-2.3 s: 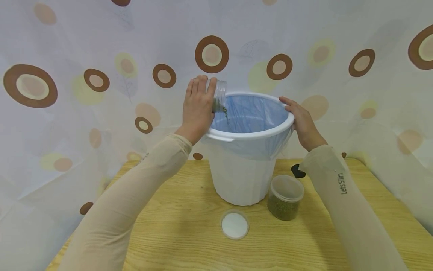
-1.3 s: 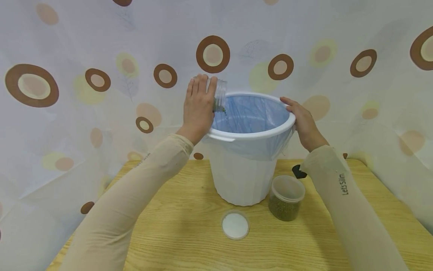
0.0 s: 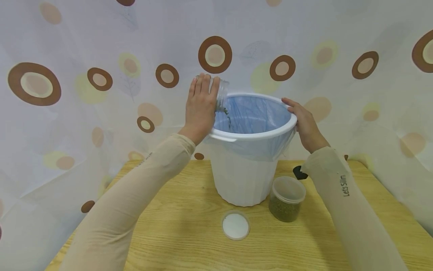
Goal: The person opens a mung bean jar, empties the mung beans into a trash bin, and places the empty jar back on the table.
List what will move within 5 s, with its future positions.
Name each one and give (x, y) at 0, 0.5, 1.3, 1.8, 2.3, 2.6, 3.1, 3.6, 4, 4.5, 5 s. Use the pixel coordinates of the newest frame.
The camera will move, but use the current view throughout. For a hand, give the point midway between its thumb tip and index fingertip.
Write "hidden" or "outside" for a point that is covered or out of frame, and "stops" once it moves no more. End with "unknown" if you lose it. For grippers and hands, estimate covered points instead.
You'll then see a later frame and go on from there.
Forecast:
small open clear plastic jar: (212, 94) (213, 94) hidden hidden (215, 93) (216, 93) (217, 93) (218, 94) (219, 93) stops

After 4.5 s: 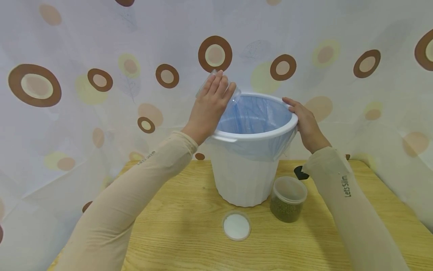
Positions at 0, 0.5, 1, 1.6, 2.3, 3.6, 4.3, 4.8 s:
small open clear plastic jar: (219, 93) (222, 93) (223, 94) (221, 94) (218, 93) (218, 97) (212, 96) (204, 94)
left hand: (228, 94) (229, 94) (228, 93) (227, 93) (225, 91) (224, 100) (216, 99) (208, 97)

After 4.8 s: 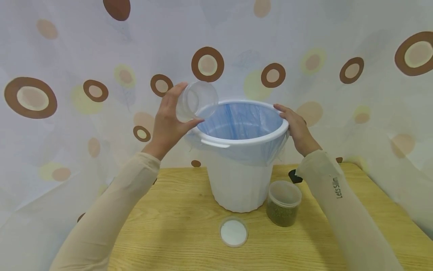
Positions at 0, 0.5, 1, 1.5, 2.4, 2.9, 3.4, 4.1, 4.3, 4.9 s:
small open clear plastic jar: (197, 102) (189, 100) (181, 104) (176, 110) (171, 118) (170, 125) (167, 136) (172, 147) (175, 152) (180, 158)
left hand: (201, 104) (194, 103) (187, 107) (183, 113) (180, 121) (177, 129) (175, 138) (180, 149) (182, 152) (185, 158)

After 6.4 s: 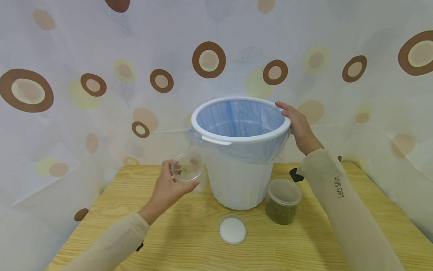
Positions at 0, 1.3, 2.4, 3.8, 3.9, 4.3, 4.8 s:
small open clear plastic jar: (188, 172) (194, 190) (195, 196) (197, 201) stops
left hand: (194, 172) (199, 188) (200, 193) (202, 198) (202, 198) (201, 195) (199, 190)

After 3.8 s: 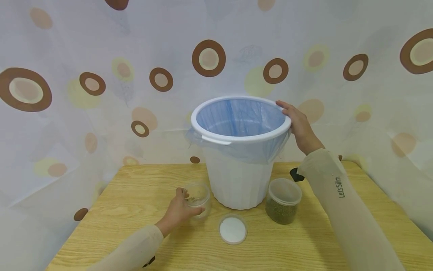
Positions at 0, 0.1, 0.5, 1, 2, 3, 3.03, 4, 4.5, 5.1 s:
left hand: (202, 197) (202, 197) (201, 195) (199, 189) (213, 189) (243, 200) (244, 200) (271, 206) (278, 203) (286, 201)
right hand: (283, 107) (283, 107) (283, 107) (286, 104) (295, 116) (297, 143) (297, 144) (300, 156) (299, 158) (298, 161)

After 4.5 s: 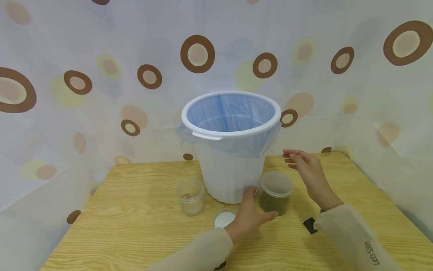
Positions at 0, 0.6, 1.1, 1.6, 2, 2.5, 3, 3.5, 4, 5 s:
larger lidded jar of mung beans: (275, 193) (276, 194) (276, 193) (277, 194) (276, 195) (275, 198) (271, 199) (262, 200) (251, 196) (247, 195)
left hand: (270, 197) (277, 194) (277, 193) (277, 192) (277, 193) (275, 196) (272, 199) (264, 202) (251, 198) (252, 196)
right hand: (289, 151) (289, 154) (284, 155) (282, 155) (281, 155) (277, 158) (273, 163) (269, 165) (259, 175) (247, 183)

